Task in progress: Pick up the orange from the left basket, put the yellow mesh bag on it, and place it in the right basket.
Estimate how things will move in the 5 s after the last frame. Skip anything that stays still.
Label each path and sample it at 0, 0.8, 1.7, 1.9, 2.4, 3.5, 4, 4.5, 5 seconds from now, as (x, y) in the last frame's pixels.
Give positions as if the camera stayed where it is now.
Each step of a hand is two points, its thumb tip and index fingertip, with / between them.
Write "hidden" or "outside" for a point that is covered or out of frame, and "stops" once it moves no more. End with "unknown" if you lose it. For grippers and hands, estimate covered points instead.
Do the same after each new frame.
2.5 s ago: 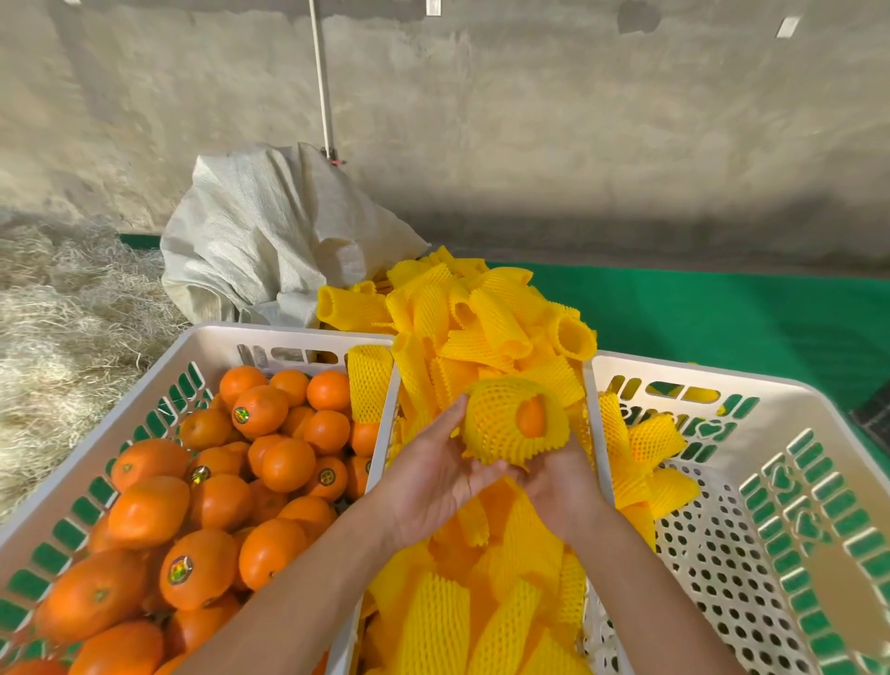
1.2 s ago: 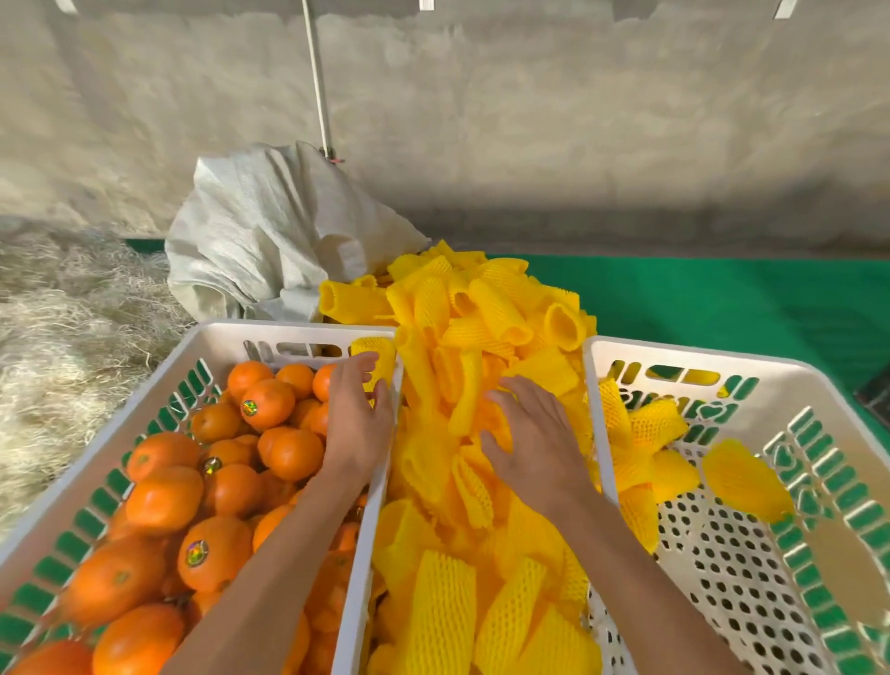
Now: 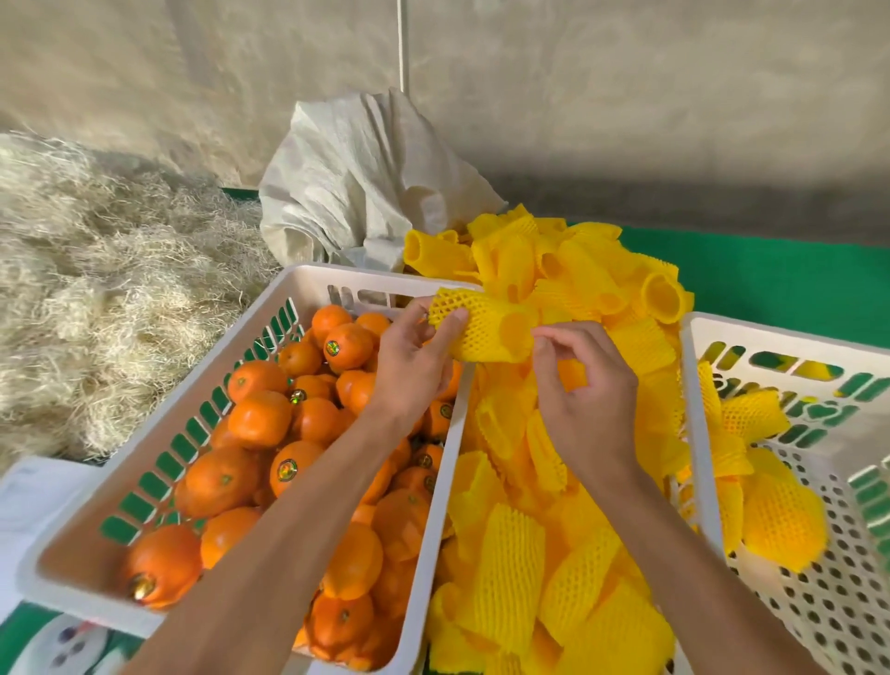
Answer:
yellow mesh sleeve: (483, 327) (511, 372) (523, 360) (537, 351) (540, 347) (525, 346) (516, 345) (543, 362) (740, 341)
orange: hidden hidden (458, 320) (489, 327) (537, 373) (521, 351) (516, 348) (543, 364) (742, 348)
left hand: (458, 313)/(460, 316) (494, 344)/(502, 355) (471, 312)/(459, 308) (494, 330)/(500, 312) (538, 373)/(529, 325) (524, 360)/(517, 325) (511, 347)/(507, 315) (529, 374)/(508, 350) (526, 389)/(531, 382)
right hand: (546, 338)/(538, 334) (533, 394)/(519, 407) (528, 387)/(528, 366) (512, 382)/(534, 345) (517, 398)/(557, 338) (564, 340)/(524, 355) (509, 396)/(548, 312) (529, 398)/(568, 327) (704, 362)/(782, 342)

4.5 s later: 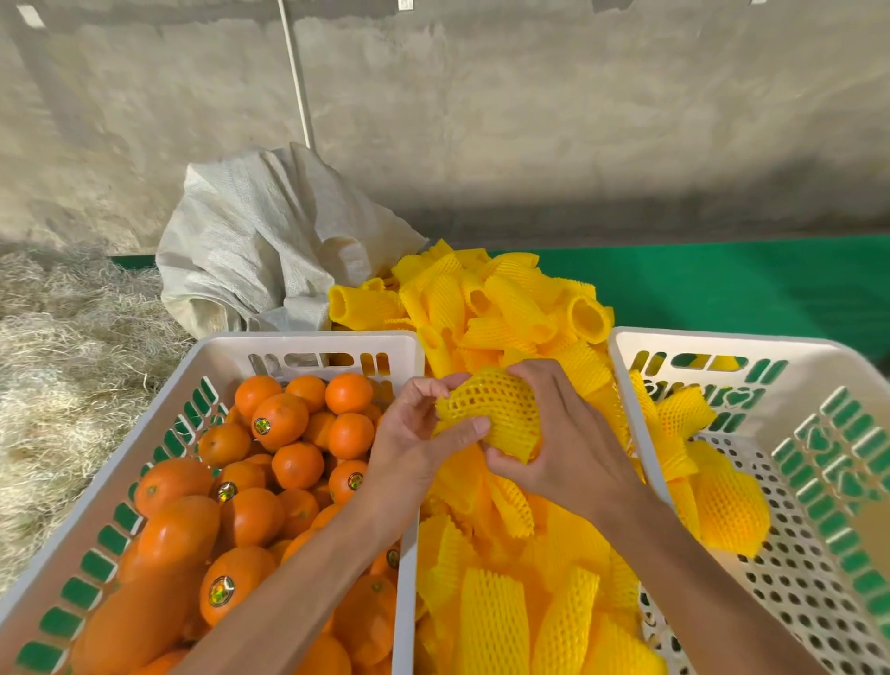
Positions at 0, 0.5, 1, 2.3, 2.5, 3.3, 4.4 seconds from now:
yellow mesh sleeve: (492, 413) (658, 357) (740, 440) stops
orange: (492, 416) (661, 363) (740, 441) stops
yellow mesh sleeve: hidden (511, 395) (511, 395) (489, 402) (496, 402) (502, 438) (513, 421)
orange: hidden hidden (350, 484) (350, 484) (350, 484) (349, 485) (485, 433)
left hand: (480, 425)/(455, 403) (480, 439)/(483, 431) (485, 441)/(487, 436) (494, 438)/(472, 452) (488, 444)/(467, 459) (374, 485)/(340, 478) (478, 422)/(486, 383)
right hand: (484, 448)/(509, 368) (638, 378)/(699, 349) (519, 395)/(540, 355) (501, 405)/(482, 399) (497, 403)/(465, 393) (528, 448)/(521, 462) (496, 412)/(488, 387)

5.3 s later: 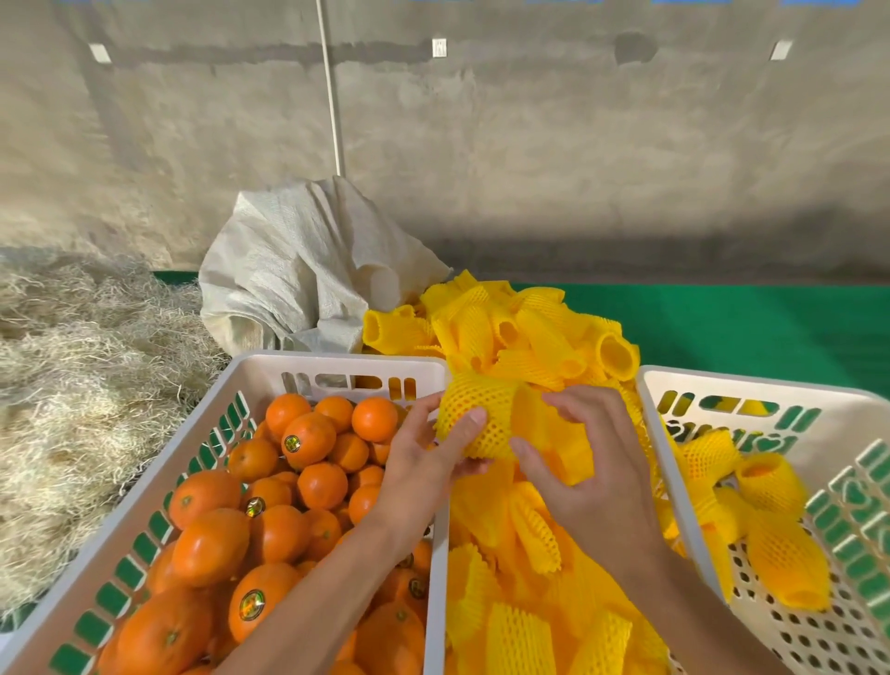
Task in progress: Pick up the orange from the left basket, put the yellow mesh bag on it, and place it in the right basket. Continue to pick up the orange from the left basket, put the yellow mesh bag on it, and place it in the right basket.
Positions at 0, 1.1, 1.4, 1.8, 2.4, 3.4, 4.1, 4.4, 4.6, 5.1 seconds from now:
yellow mesh sleeve: (481, 415) (525, 438) (514, 439) (625, 382) hidden (746, 502) stops
orange: (478, 418) (530, 438) (521, 441) (646, 388) hidden hidden hidden hidden hidden hidden
yellow mesh sleeve: hidden hidden hidden hidden hidden (484, 434) (488, 413) (501, 414) (500, 394) (483, 402)
left hand: (477, 416)/(470, 394) (508, 451)/(498, 449) (504, 453)/(493, 451) (539, 492)/(533, 431) (539, 488)/(527, 435) (496, 445)/(480, 412) (487, 430)/(468, 397) (513, 449)/(492, 397) (515, 448)/(494, 397) (474, 442)/(477, 440)
right hand: (519, 438)/(544, 392) (504, 471)/(525, 396) (494, 480)/(512, 394) (609, 409)/(647, 354) (626, 409)/(637, 389) (492, 442)/(499, 437) (502, 431)/(481, 423) (511, 443)/(493, 446) (493, 419)/(485, 396) (483, 430)/(463, 398)

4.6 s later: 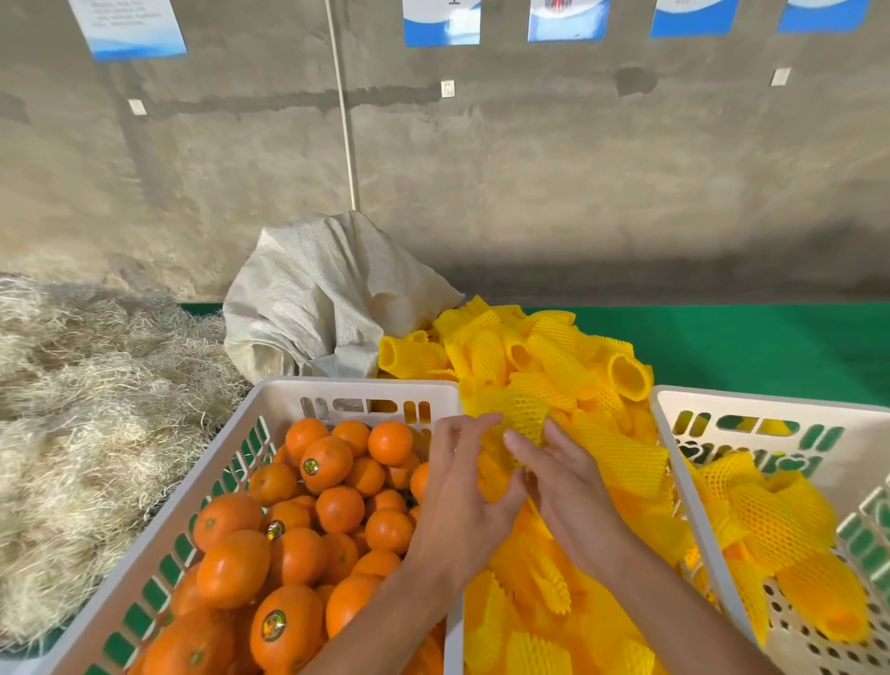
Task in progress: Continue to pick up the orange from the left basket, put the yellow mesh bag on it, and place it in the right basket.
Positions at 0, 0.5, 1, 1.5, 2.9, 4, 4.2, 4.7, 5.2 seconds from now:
yellow mesh sleeve: (512, 415) (496, 421) (568, 398) (661, 403) (644, 460) outside outside outside outside
orange: hidden hidden hidden hidden (569, 395) outside outside outside hidden
left hand: (528, 469)/(506, 418) (488, 462)/(490, 460) (541, 482)/(536, 470) (489, 409)/(481, 391) (558, 406)/(526, 382) (866, 399)/(869, 415) outside/(880, 489) (836, 561)/(851, 549) (552, 471)/(550, 451)
right hand: (506, 439)/(497, 417) (497, 450)/(476, 419) (558, 403)/(528, 377) (614, 425)/(612, 380) (613, 461)/(586, 426) outside outside (857, 582)/(818, 526) (544, 491)/(551, 442)

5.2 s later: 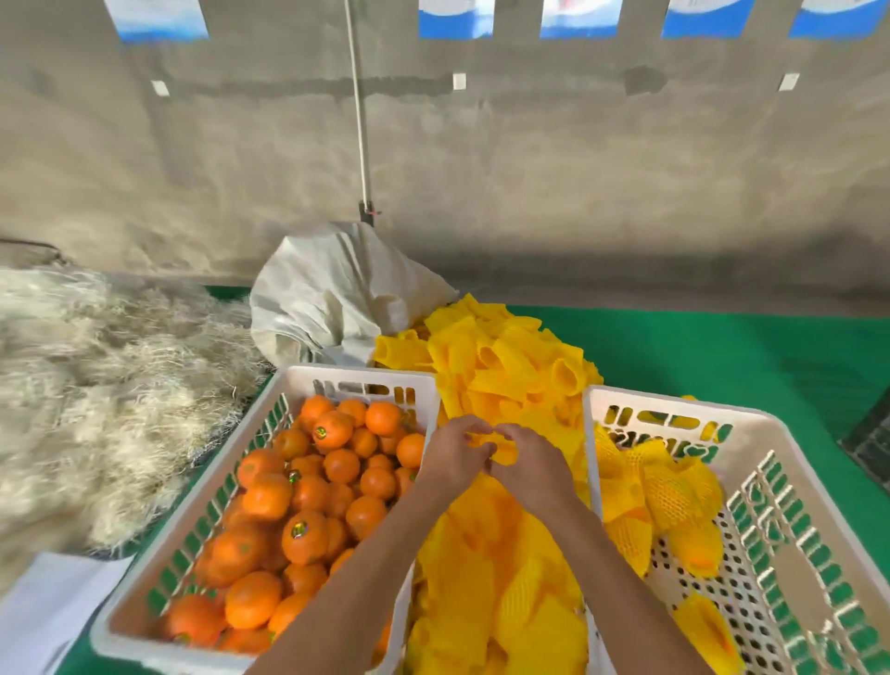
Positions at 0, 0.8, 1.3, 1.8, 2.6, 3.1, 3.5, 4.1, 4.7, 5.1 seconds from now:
yellow mesh sleeve: hidden (466, 424) (322, 465) (337, 463) (527, 438) (511, 428) (498, 425) (491, 432) (523, 419) (523, 423)
orange: hidden hidden hidden (319, 502) (482, 436) (489, 445) (474, 441) (481, 430) (488, 420) (488, 429)
left hand: (492, 445)/(492, 431) (443, 418)/(455, 413) (325, 531)/(322, 511) (333, 500)/(328, 480) (503, 429)/(494, 412) (513, 446)/(505, 434) (494, 428)/(503, 421) (466, 411)/(471, 403) (510, 442)/(517, 414) (510, 437)/(519, 416)
right hand: (483, 457)/(493, 425) (463, 431)/(476, 415) (314, 471)/(329, 450) (338, 462)/(343, 433) (529, 442)/(552, 414) (511, 429)/(511, 406) (497, 433)/(498, 406) (518, 458)/(497, 431) (537, 413)/(523, 406) (540, 440)/(522, 442)

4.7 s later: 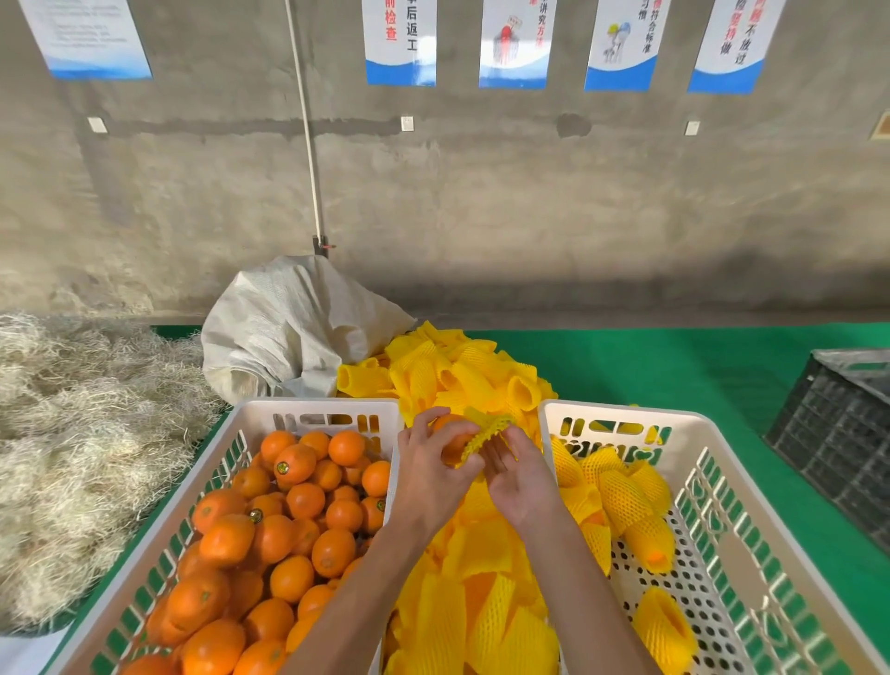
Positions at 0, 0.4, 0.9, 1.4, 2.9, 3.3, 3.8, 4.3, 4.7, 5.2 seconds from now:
yellow mesh sleeve: (485, 433) (485, 436) (500, 426) (449, 456) (581, 446) (626, 506) hidden hidden hidden hidden
orange: (452, 436) (453, 445) (436, 450) (436, 457) (580, 449) (622, 527) hidden hidden hidden hidden
yellow mesh sleeve: hidden hidden hidden hidden hidden hidden hidden (418, 466) (319, 476) (358, 464)
orange: hidden hidden hidden hidden hidden hidden hidden hidden (214, 514) (315, 451)
left hand: (474, 455)/(479, 428) (474, 451)/(481, 429) (436, 440)/(441, 423) (420, 418)/(432, 436) (573, 451)/(558, 430) (614, 538)/(614, 527) (480, 476)/(486, 454) (327, 484)/(336, 461) (237, 546)/(242, 505) (327, 462)/(333, 432)
right hand: (497, 426)/(484, 421) (502, 452)/(486, 456) (508, 442)/(498, 433) (430, 452)/(423, 444) (565, 457)/(593, 418) (598, 543)/(617, 504) (490, 485)/(493, 456) (419, 463)/(421, 448) (322, 469)/(324, 454) (365, 449)/(363, 433)

